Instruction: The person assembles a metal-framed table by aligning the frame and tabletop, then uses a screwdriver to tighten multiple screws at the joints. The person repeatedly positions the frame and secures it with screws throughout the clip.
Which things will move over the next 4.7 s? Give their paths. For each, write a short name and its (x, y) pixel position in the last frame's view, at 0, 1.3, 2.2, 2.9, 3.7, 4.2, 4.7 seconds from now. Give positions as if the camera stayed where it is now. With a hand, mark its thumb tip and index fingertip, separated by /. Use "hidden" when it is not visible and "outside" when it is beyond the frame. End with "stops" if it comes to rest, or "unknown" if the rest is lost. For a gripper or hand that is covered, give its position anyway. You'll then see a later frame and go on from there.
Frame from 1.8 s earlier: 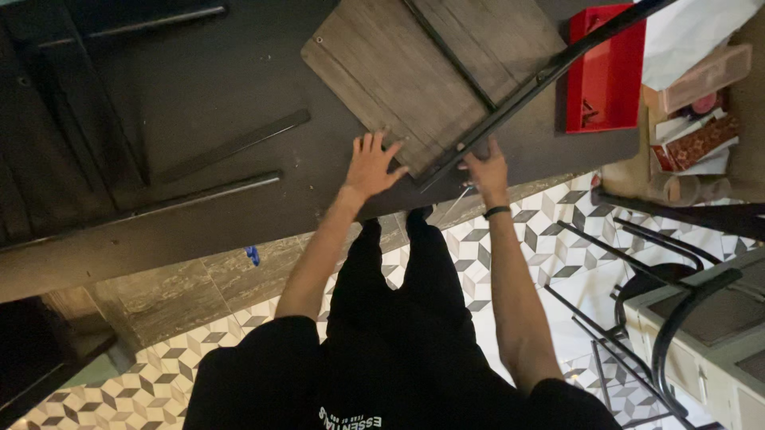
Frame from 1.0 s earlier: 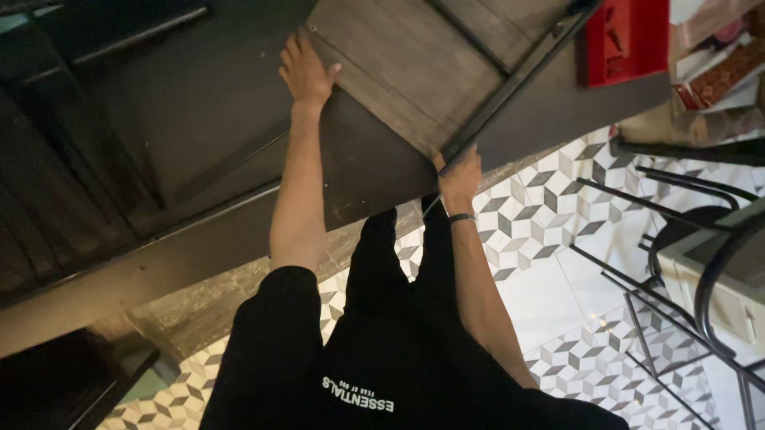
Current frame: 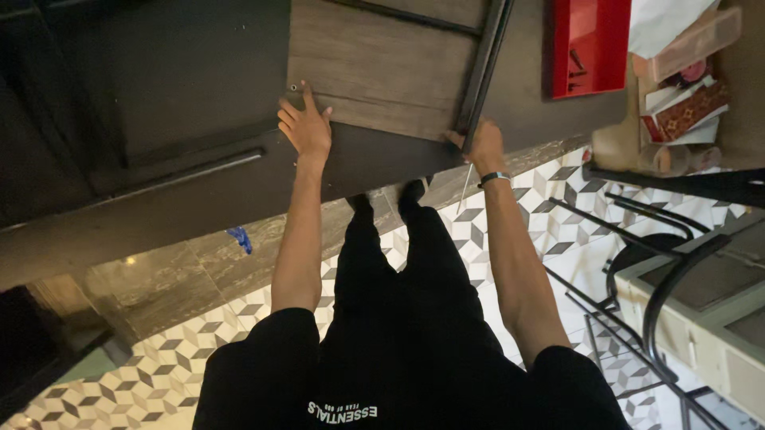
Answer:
wooden panel with attached black legs: (387, 45) (383, 43) (343, 9) stops
black metal leg frame: (78, 90) (78, 90) (78, 90) (78, 90) (78, 90) (91, 18) (66, 31)
screwdriver with green and black handle: (469, 173) hidden (317, 125) (276, 101) (233, 99) hidden hidden
left hand: (329, 110)/(303, 83) (358, 133)/(326, 117) (290, 182)/(282, 169) (210, 125)/(199, 114) (108, 105)/(75, 90) (136, 102)/(125, 99) (106, 90)/(104, 99)
right hand: (451, 137)/(467, 136) (469, 105)/(491, 85) (288, 156)/(290, 132) (218, 113)/(215, 96) (147, 91)/(158, 69) (154, 87)/(173, 80) (150, 89)/(174, 88)

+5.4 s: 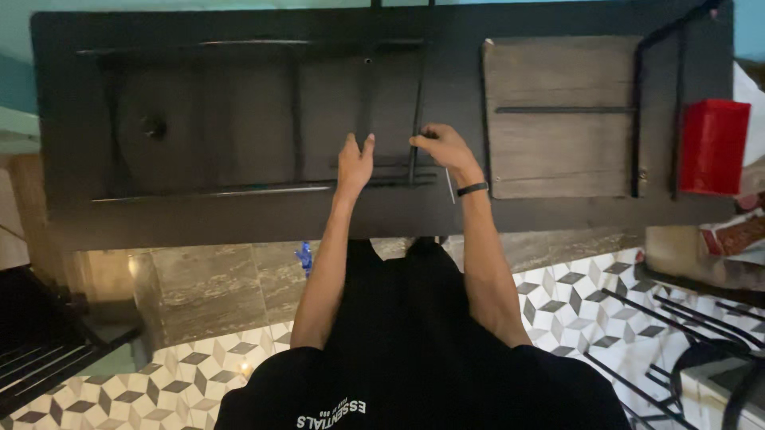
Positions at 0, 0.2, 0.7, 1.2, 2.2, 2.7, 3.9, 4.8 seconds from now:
black metal leg frame: (393, 90) (434, 98) (473, 102) (475, 110) (474, 97) (481, 99) (479, 107) (481, 108)
screwdriver with green and black handle: (447, 174) (477, 183) (504, 196) (502, 196) (508, 179) (511, 164) (506, 168) (528, 197)
left hand: (371, 134)/(351, 132) (406, 146)/(386, 143) (450, 170)/(450, 179) (465, 174)/(457, 170) (482, 165)/(476, 160) (486, 161)/(470, 152) (484, 169)/(469, 145) (492, 145)/(480, 117)
right hand: (412, 140)/(421, 144) (451, 150)/(456, 154) (490, 166)/(486, 166) (488, 168)/(487, 166) (487, 157)/(490, 153) (493, 158)/(496, 154) (491, 163)/(497, 157) (514, 174)/(517, 164)

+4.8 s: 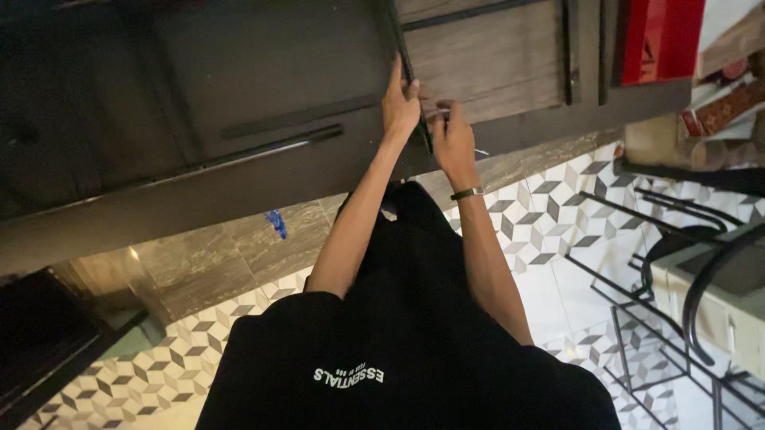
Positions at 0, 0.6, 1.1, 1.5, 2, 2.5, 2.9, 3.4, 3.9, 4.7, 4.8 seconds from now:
black metal leg frame: (399, 42) (377, 25) (353, 15) (356, 16) (360, 16) stops
screwdriver with green and black handle: (460, 137) (542, 95) (631, 24) (614, 14) (603, 15) (573, 36) (556, 55) stops
red plastic tray: (663, 26) (663, 26) (663, 26) (663, 26) (637, 3) (595, 18) (572, 38) stops
left hand: (417, 84)/(397, 54) (391, 72)/(374, 58) (356, 71)/(343, 52) (359, 70)/(347, 48) (363, 69)/(349, 49) (363, 67)/(349, 49) (363, 67)/(351, 47) (367, 67)/(353, 48) (371, 67)/(357, 47) stops
right hand: (439, 116)/(442, 103) (528, 96)/(531, 77) (622, 51)/(605, 48) (605, 54)/(602, 44) (585, 59)/(595, 34) (555, 74)/(567, 54) (579, 59)/(584, 52) (566, 68)/(576, 62) (564, 66)/(575, 54) (555, 5)/(555, 16) (556, 2)/(557, 13)

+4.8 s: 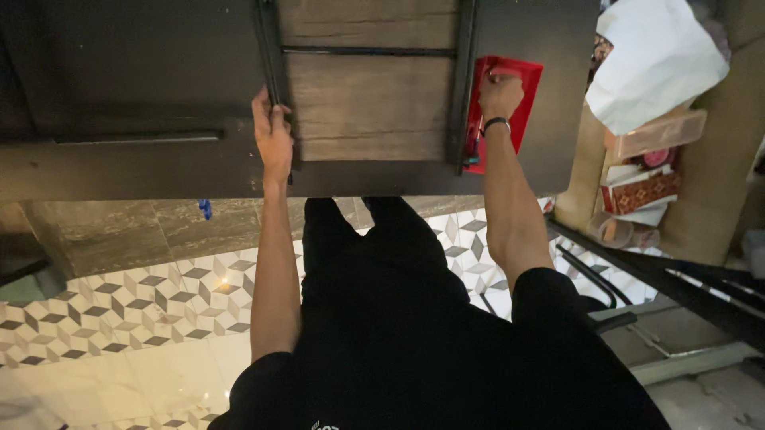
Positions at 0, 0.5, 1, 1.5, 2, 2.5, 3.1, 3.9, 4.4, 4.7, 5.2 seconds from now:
black metal leg frame: (273, 54) (277, 54) (266, 56) (269, 54) (269, 52) (271, 51) (263, 53) (248, 86) (251, 89) (250, 86) (250, 83)
small black screw: hidden hidden hidden hidden hidden (485, 128) (488, 128) (275, 152) (270, 157) (267, 156) (283, 149)
left hand: (277, 110)/(267, 86) (292, 107)/(288, 89) (288, 118)/(280, 97) (285, 114)/(286, 102) (281, 106)/(276, 93) (280, 105)/(275, 91) (268, 104)/(267, 86) (252, 108)/(245, 89) (250, 104)/(249, 89) stops
right hand: (490, 74)/(490, 84) (489, 78)/(496, 77) (489, 89)/(483, 95) (473, 113)/(474, 120) (484, 134)/(493, 133) (485, 131)/(491, 134) (493, 131)/(490, 130) (280, 156)/(287, 152) (271, 162)/(277, 158) (269, 160)/(274, 157) (281, 150)/(283, 148)

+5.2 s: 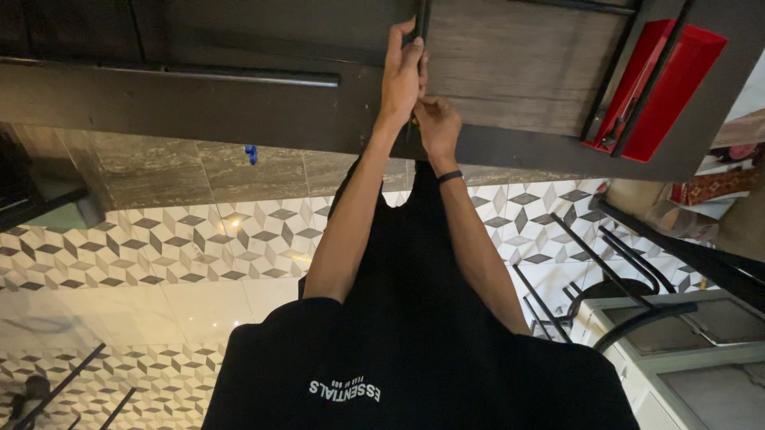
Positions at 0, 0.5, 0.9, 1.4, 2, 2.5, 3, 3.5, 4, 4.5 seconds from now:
black metal leg frame: (422, 19) (421, 12) (423, 9) (424, 4) (426, 2) (417, 3) (403, 2) (411, 2) outside outside
left hand: (418, 43)/(420, 24) (414, 43)/(417, 26) (413, 41)/(417, 24) (415, 40)/(417, 22) (417, 46)/(417, 28) (399, 47)/(402, 28) (381, 47)/(385, 29) (392, 49)/(395, 31) (401, 46)/(404, 29) (422, 37)/(422, 21)
right hand: (417, 103)/(417, 101) (415, 103)/(419, 92) (418, 94)/(419, 88) (420, 93)/(425, 95) (419, 94)/(437, 99) (415, 90)/(431, 98) (414, 91)/(434, 93) (417, 91)/(435, 97) (418, 92)/(435, 98) (425, 88)/(432, 86)

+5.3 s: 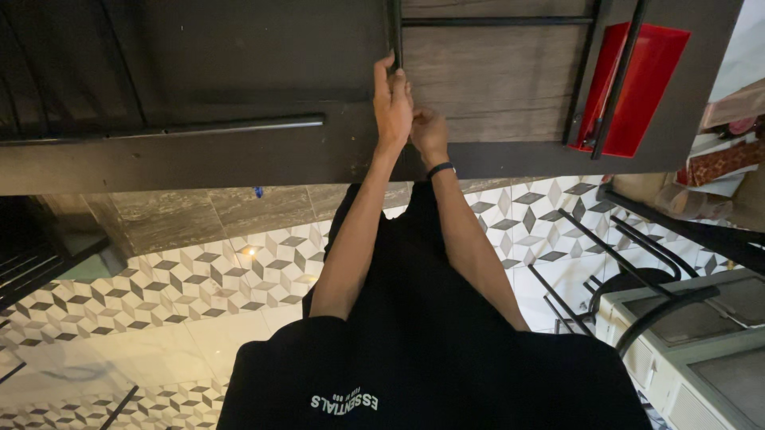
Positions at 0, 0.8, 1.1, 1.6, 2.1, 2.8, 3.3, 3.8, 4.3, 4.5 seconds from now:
black metal leg frame: (397, 30) (395, 40) (389, 40) (394, 35) (389, 48) (394, 65) (398, 70) (398, 73) (400, 67) (402, 64)
screwdriver with green and black handle: (600, 113) (600, 113) (600, 113) (600, 113) (609, 107) (667, 121) (520, 150) (447, 136) (441, 135) (441, 132)
left hand: (400, 72)/(400, 56) (397, 72)/(391, 57) (388, 74)/(382, 58) (387, 68)/(379, 47) (387, 69)/(376, 55) (404, 79)/(388, 56) (402, 91)/(389, 65) stops
right hand: (407, 121)/(405, 118) (444, 131)/(445, 124) (570, 139)/(576, 137) (600, 149)/(610, 134) (592, 128)/(612, 128) (662, 122)/(670, 122) (503, 143)/(517, 131) (444, 133)/(450, 119) (439, 132)/(446, 119) (437, 132)/(444, 116)

